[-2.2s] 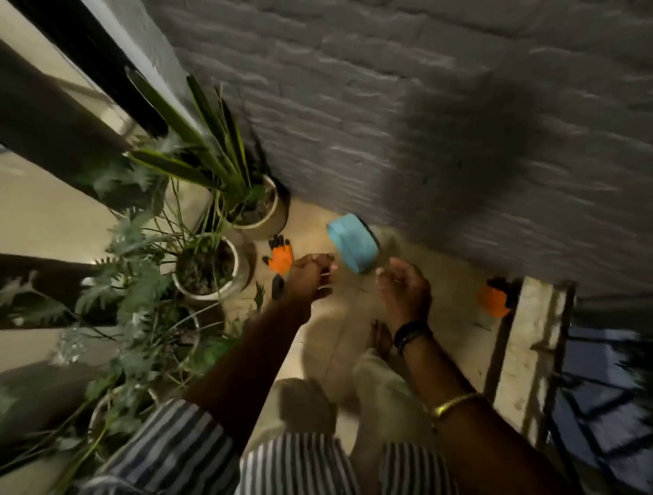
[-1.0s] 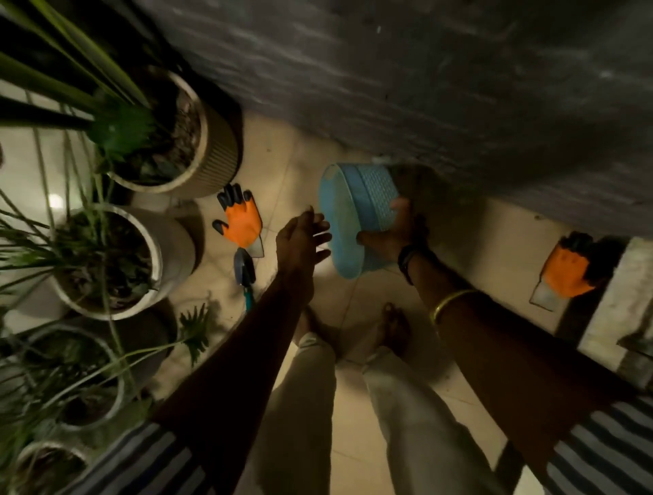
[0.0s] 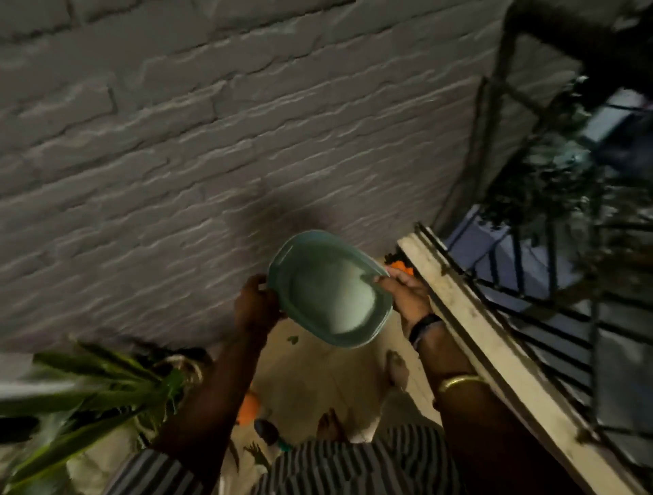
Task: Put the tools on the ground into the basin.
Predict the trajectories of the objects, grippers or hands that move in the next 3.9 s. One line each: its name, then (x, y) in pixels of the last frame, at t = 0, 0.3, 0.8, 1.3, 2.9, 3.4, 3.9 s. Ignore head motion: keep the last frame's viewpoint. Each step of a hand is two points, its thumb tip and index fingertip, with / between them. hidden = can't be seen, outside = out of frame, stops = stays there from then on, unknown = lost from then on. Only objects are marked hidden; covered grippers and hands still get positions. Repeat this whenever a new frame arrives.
light blue plastic basin: (330, 289) (421, 308) outside outside hidden outside outside
left hand: (277, 294)/(271, 281) (369, 306)/(357, 290) (606, 483)/(599, 433) outside unknown
right hand: (374, 280)/(376, 273) (467, 354)/(483, 336) outside outside unknown

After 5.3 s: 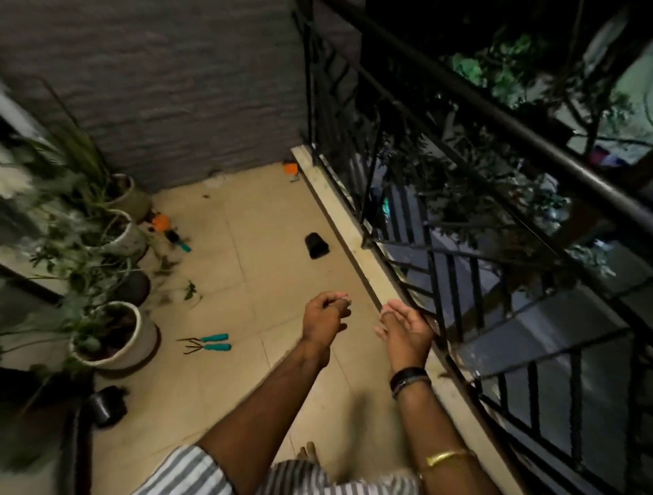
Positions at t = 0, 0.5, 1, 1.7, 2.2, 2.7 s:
teal-handled three-prong hand rake: (208, 347) (208, 347) (208, 347) (208, 347) (202, 345) (184, 349)
teal-handled weeder: (205, 338) (205, 338) (205, 338) (205, 338) (200, 338) (184, 337)
left hand: (346, 300)/(349, 298) (255, 246)/(257, 245) (176, 269)/(175, 267) (182, 318)/(182, 319) (216, 341)/(209, 351) (197, 342)/(194, 350)
right hand: (384, 313)/(389, 302) (281, 242)/(279, 235) (193, 251)/(188, 248) (185, 306)/(184, 306) (215, 339)/(212, 334) (198, 339)/(199, 335)

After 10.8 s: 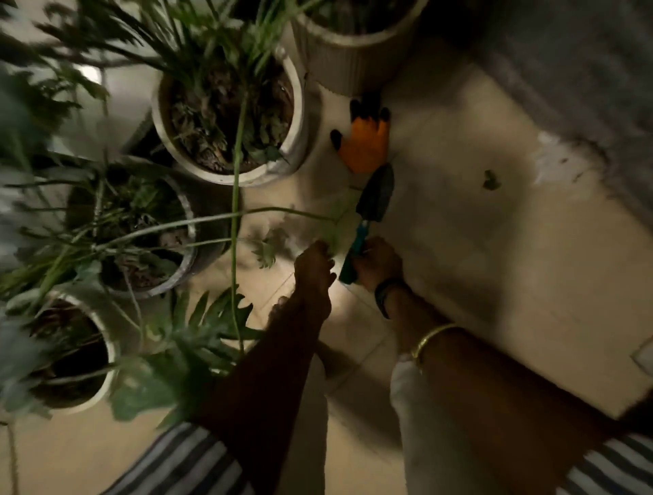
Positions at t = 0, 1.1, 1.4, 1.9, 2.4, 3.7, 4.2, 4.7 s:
teal-handled trowel: (365, 223) hidden hidden hidden hidden hidden hidden outside

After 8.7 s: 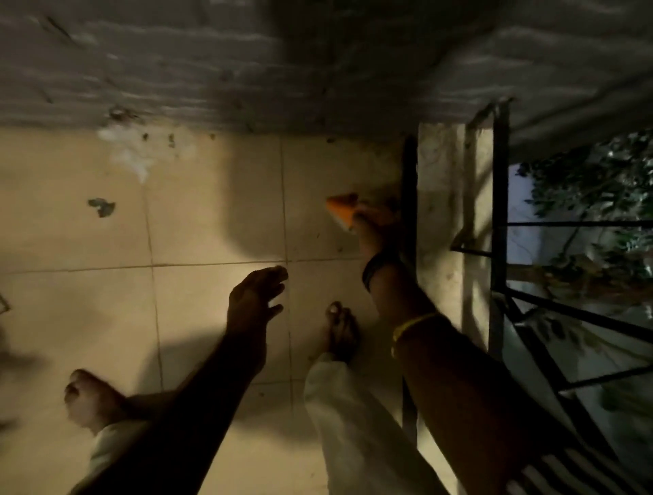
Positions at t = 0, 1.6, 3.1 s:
orange and black glove: (357, 210) outside hidden
left hand: (273, 270)/(284, 268) outside unknown
right hand: (347, 206)/(349, 199) outside unknown

